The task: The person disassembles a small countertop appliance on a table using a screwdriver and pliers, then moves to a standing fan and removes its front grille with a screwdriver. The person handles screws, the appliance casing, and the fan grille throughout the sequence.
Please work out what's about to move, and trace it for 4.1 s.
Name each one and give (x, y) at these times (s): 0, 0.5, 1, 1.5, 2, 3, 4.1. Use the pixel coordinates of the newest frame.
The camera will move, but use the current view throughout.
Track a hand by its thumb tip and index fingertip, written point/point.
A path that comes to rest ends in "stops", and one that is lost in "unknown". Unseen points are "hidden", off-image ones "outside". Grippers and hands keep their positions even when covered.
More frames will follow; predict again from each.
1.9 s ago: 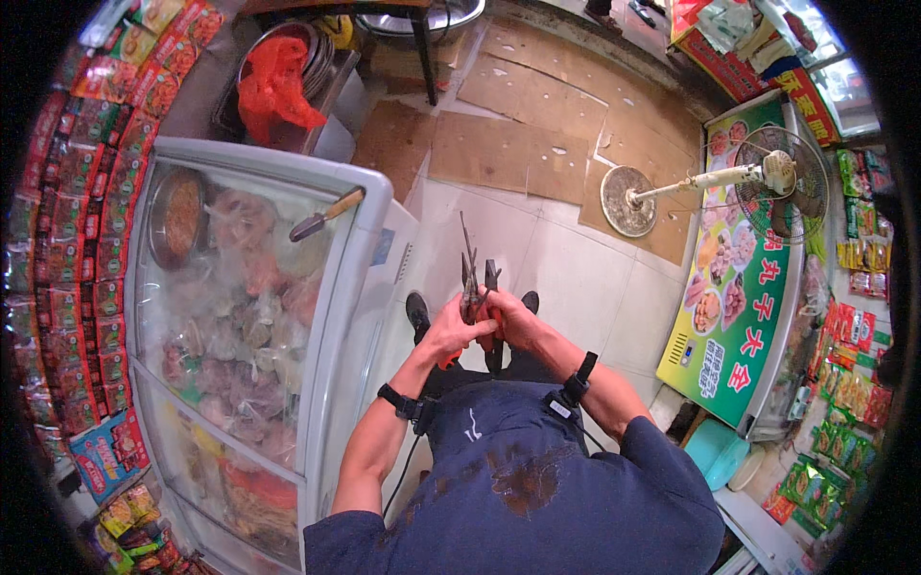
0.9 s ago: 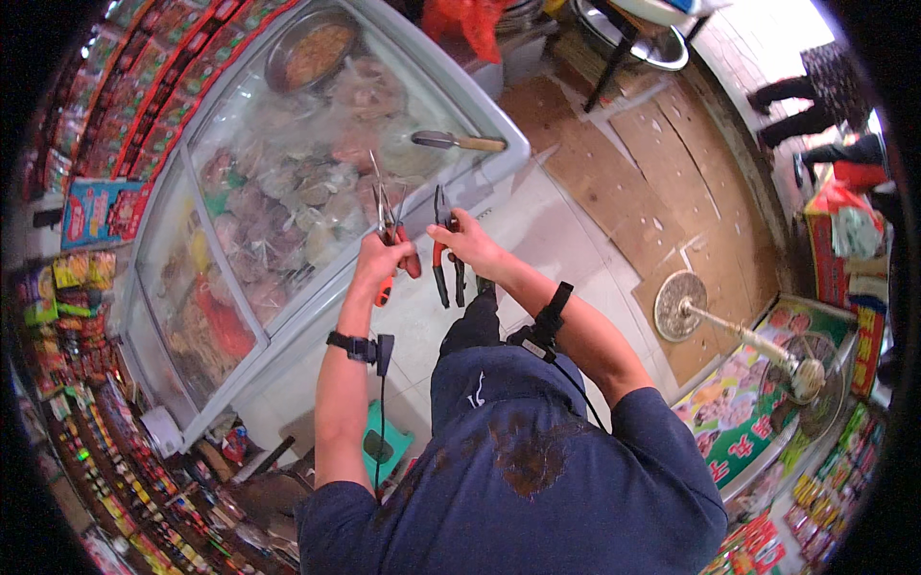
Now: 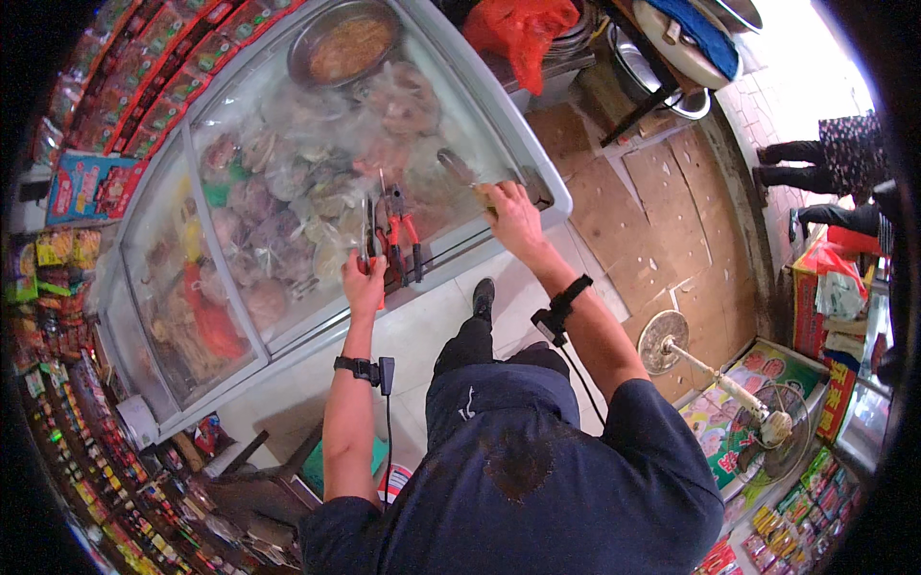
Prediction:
orange and black screwdriver: (376, 280) (321, 256) stops
dirty beige standing fan: (763, 421) (763, 421) (763, 421) (762, 415) (780, 381) (704, 295) (730, 312)
left hand: (383, 257)/(365, 253) (557, 260)/(562, 239) (686, 381)/(690, 368) (677, 384)/(674, 370) (661, 373)/(661, 362) (673, 341)/(671, 318) (687, 385)/(688, 380)
right hand: (492, 215)/(487, 192) (667, 376)/(674, 371) (737, 389)/(734, 394) (743, 383)/(738, 386) (733, 373)/(738, 370) (658, 317)/(663, 297) (688, 349)/(690, 336)

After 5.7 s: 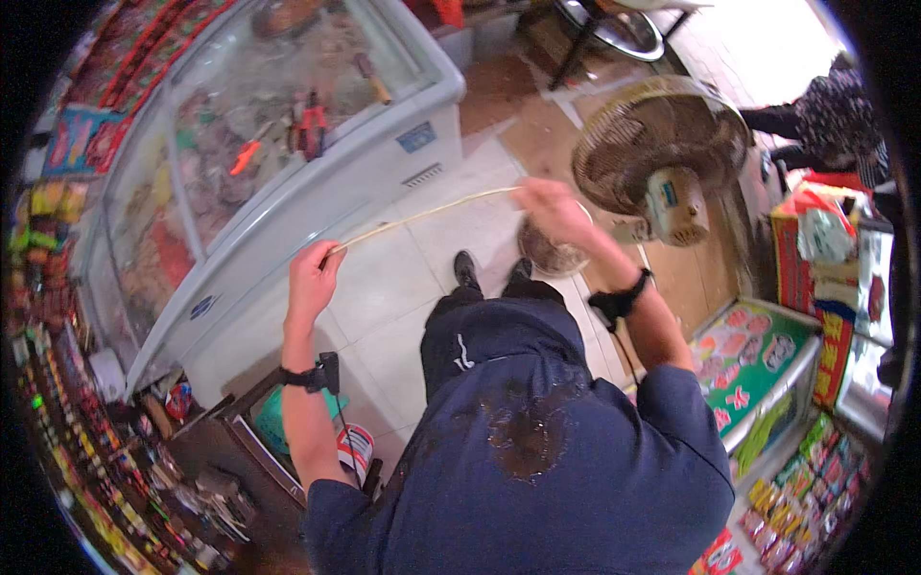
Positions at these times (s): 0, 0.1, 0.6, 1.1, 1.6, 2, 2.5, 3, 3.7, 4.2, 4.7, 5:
left hand: (340, 252)/(341, 246) (306, 249)/(309, 249) (271, 238)/(289, 244) (300, 215)/(313, 223) (308, 212)/(321, 222) (362, 231)/(352, 224) (431, 254)/(426, 241) (493, 238)/(491, 230) (511, 176)/(507, 165) (504, 143)/(503, 135) (293, 165)/(291, 165) (305, 141)/(301, 140)
right hand: (507, 201)/(510, 209) (596, 160)/(593, 176) (531, 211)/(527, 218) (503, 257)/(474, 237) (498, 258)/(485, 234) (563, 280)/(563, 261) (614, 270)/(623, 256) (655, 244)/(684, 219) (617, 239)/(646, 219) (618, 228)/(637, 222) (651, 237)/(666, 233) (650, 243)/(663, 240)

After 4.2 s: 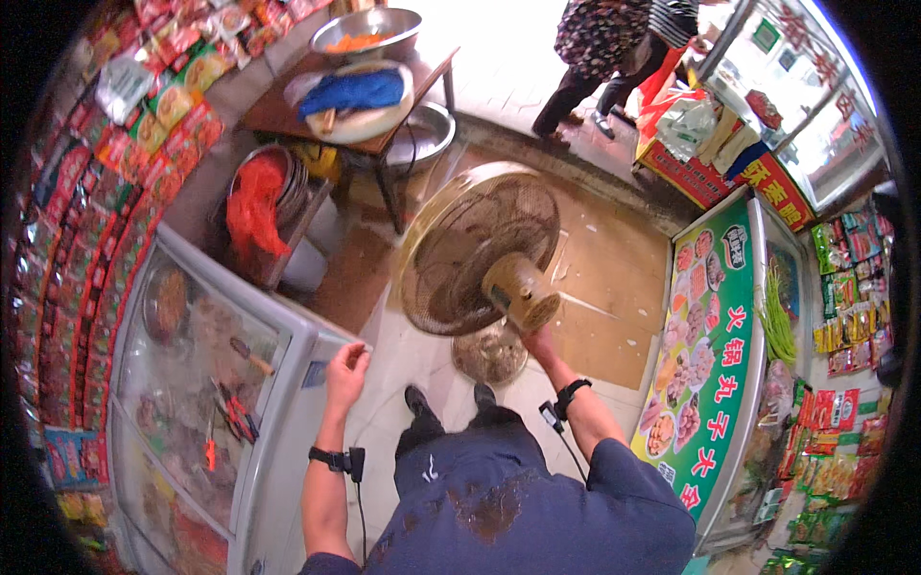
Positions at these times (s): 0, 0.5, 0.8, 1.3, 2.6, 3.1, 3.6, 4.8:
orange and black screwdriver: (210, 446) (210, 446) (210, 446) (210, 446) (351, 342) (311, 225) (394, 119) (430, 126)
small dark-handled cutters: (227, 420) (227, 420) (227, 420) (237, 409) (255, 387) hidden hidden hidden
dirty beige standing fan: (504, 280) (520, 276) (526, 282) (515, 273) (515, 273) (515, 273) (507, 257) (506, 264)
left hand: (366, 350)/(362, 343) (248, 443)/(247, 443) (244, 422)/(241, 421) (251, 418)/(245, 416) (352, 362)/(345, 340) (285, 236)/(264, 212) (394, 154)/(374, 117) (422, 153)/(403, 114)
right hand: (510, 324)/(522, 304) (543, 305)/(553, 288) (546, 309)/(556, 294) (532, 347)/(547, 333) (511, 371)/(511, 352) (591, 249)/(592, 242) (485, 200)/(484, 168) (486, 209)/(476, 186)

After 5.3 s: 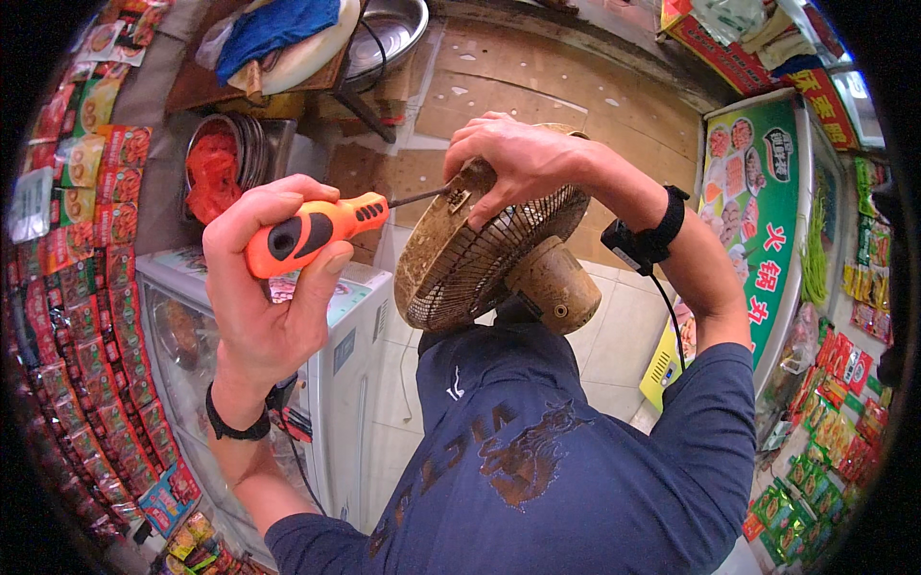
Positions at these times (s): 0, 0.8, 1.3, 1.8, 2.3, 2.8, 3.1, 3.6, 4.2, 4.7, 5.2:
orange and black screwdriver: (337, 223) (344, 230) (350, 228) (391, 188) (394, 174) (365, 186) (392, 205) (420, 180) (425, 182) (435, 194) (413, 195)
left hand: (347, 251)/(286, 192) (346, 254)/(288, 204) (349, 250)/(299, 200) (372, 206)/(383, 149) (358, 204)/(370, 164) (337, 213)/(338, 179) (337, 238)/(350, 212) (356, 232)/(384, 199) (354, 231)/(374, 212) (361, 222)/(370, 179) (379, 200)/(354, 175)
right hand: (478, 222)/(456, 179) (476, 217)/(452, 175) (475, 218)/(451, 175) (474, 222)/(451, 181) (474, 224)/(451, 184) (474, 226)/(449, 186) stops

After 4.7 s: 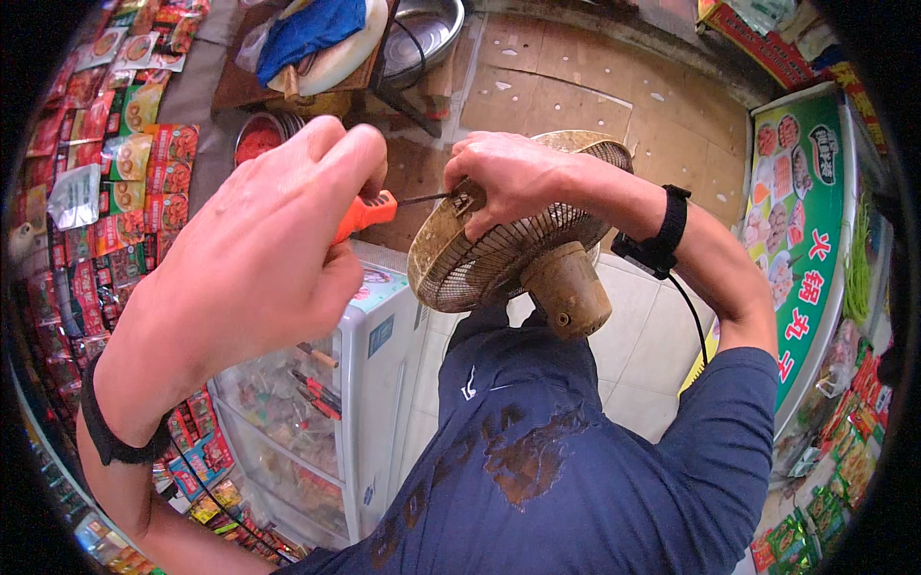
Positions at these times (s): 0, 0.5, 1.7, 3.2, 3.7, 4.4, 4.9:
orange and black screwdriver: (371, 211) (363, 208) (380, 185) (371, 171) (379, 166) (376, 172) (357, 181)
left hand: (340, 230)/(343, 195) (359, 210)/(335, 191) (337, 214)/(348, 171) (369, 167)/(350, 130) (364, 175)/(353, 125) (341, 169)/(338, 120) (370, 178)/(348, 131)
right hand: (476, 231)/(457, 189) (479, 235)/(461, 192) (483, 220)/(463, 176) stops

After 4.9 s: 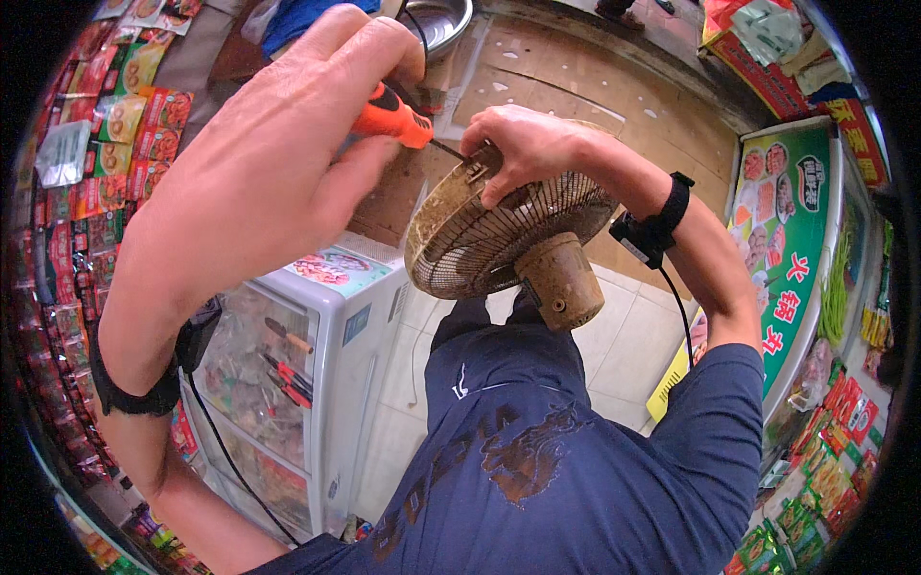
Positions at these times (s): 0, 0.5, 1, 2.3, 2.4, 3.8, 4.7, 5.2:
orange and black screwdriver: (397, 121) (413, 117) (408, 107) (416, 110) (413, 104) (402, 107) (405, 102) (394, 110)
left hand: (410, 120)/(399, 72) (403, 118)/(401, 69) (444, 93)/(424, 44) (429, 98)/(411, 57) (430, 99)/(408, 60) (460, 54)/(403, 27) (412, 63)/(387, 30) (463, 89)/(433, 50)
right hand: (491, 202)/(469, 153) (495, 201)/(475, 155) (497, 198)/(475, 153) (494, 189)/(462, 128) (495, 189)/(463, 128) (493, 191)/(469, 135) (481, 161)/(473, 150) (483, 152)/(464, 141)

